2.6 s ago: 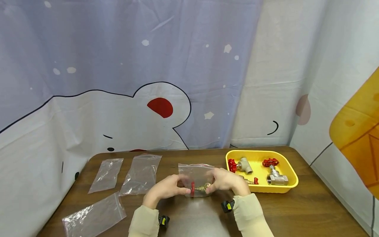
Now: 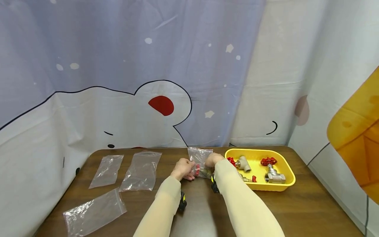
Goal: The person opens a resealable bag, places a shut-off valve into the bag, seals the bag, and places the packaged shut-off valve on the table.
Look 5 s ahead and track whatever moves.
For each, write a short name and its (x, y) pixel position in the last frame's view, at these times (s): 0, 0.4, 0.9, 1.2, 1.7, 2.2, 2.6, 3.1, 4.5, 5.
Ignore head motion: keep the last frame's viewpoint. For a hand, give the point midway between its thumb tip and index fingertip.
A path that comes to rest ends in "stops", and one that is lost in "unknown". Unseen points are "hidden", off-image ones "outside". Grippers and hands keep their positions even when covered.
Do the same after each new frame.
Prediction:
clear zip bag with red seal line: (142, 171) (142, 171) (142, 171) (142, 171) (142, 171) (145, 172) (155, 174) (167, 176) (182, 179) (184, 180)
left hand: (194, 165) (191, 160) (178, 153) (158, 157) (135, 162) (136, 170) (145, 167) (159, 162) (183, 165) (186, 168)
right hand: (209, 164) (206, 160) (199, 152) (195, 156) (188, 159) (187, 161) (189, 161) (191, 154) (191, 166) (187, 167)

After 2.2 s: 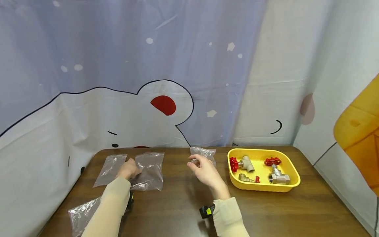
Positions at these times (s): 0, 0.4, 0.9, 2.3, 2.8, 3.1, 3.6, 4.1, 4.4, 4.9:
clear zip bag with red seal line: (147, 171) (157, 173) (168, 175) (182, 178) (184, 179) (184, 180) (184, 179) (184, 180) (186, 180) (189, 179)
left hand: (139, 169) (147, 166) (161, 161) (184, 164) (187, 168) (183, 168) (175, 170) (172, 171) (171, 171) (175, 172)
right hand: (188, 160) (191, 160) (193, 153) (192, 165) (188, 166) (186, 167) (196, 165) (200, 164) (203, 165) (206, 164)

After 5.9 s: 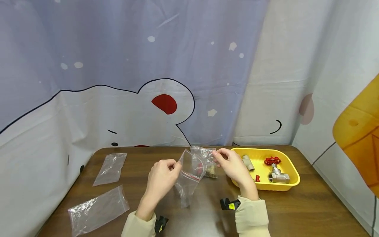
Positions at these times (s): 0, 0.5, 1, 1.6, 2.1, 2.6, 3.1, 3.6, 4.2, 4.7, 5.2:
large silver valve with red handwheel: (276, 170) (276, 170) (276, 170) (276, 170) (271, 170) (269, 169) (268, 166) (269, 163) (257, 150) (233, 152) (209, 157)
right hand: (212, 154) (240, 158) (272, 164) (272, 172) (267, 172) (267, 173) (269, 167) (271, 159) (260, 145) (237, 147) (215, 151)

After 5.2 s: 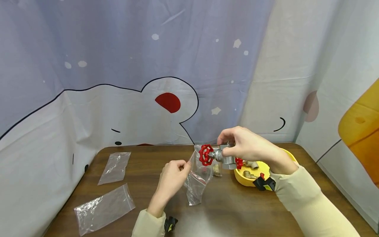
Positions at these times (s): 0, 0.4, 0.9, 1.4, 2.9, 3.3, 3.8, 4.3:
clear zip bag with red seal line: (197, 178) (197, 179) (197, 180) (191, 184) (190, 179) stops
large silver valve with red handwheel: (218, 156) (208, 163) (204, 163) (198, 172) (189, 184) stops
left hand: (187, 168) (187, 169) (188, 168) (191, 169) (188, 161) (186, 161) (177, 157) (180, 160)
right hand: (221, 149) (210, 154) (204, 157) (194, 163) (199, 167) (200, 176) (202, 173) (210, 165)

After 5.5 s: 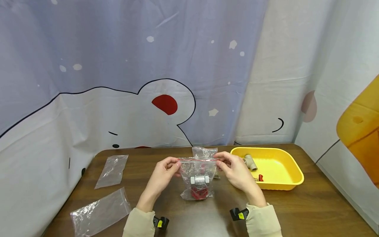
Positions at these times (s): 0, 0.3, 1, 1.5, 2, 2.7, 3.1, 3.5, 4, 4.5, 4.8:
right hand: (214, 160) (214, 159) (210, 156) (187, 158) (184, 164) (184, 165) (184, 165) (186, 165) (187, 166) stops

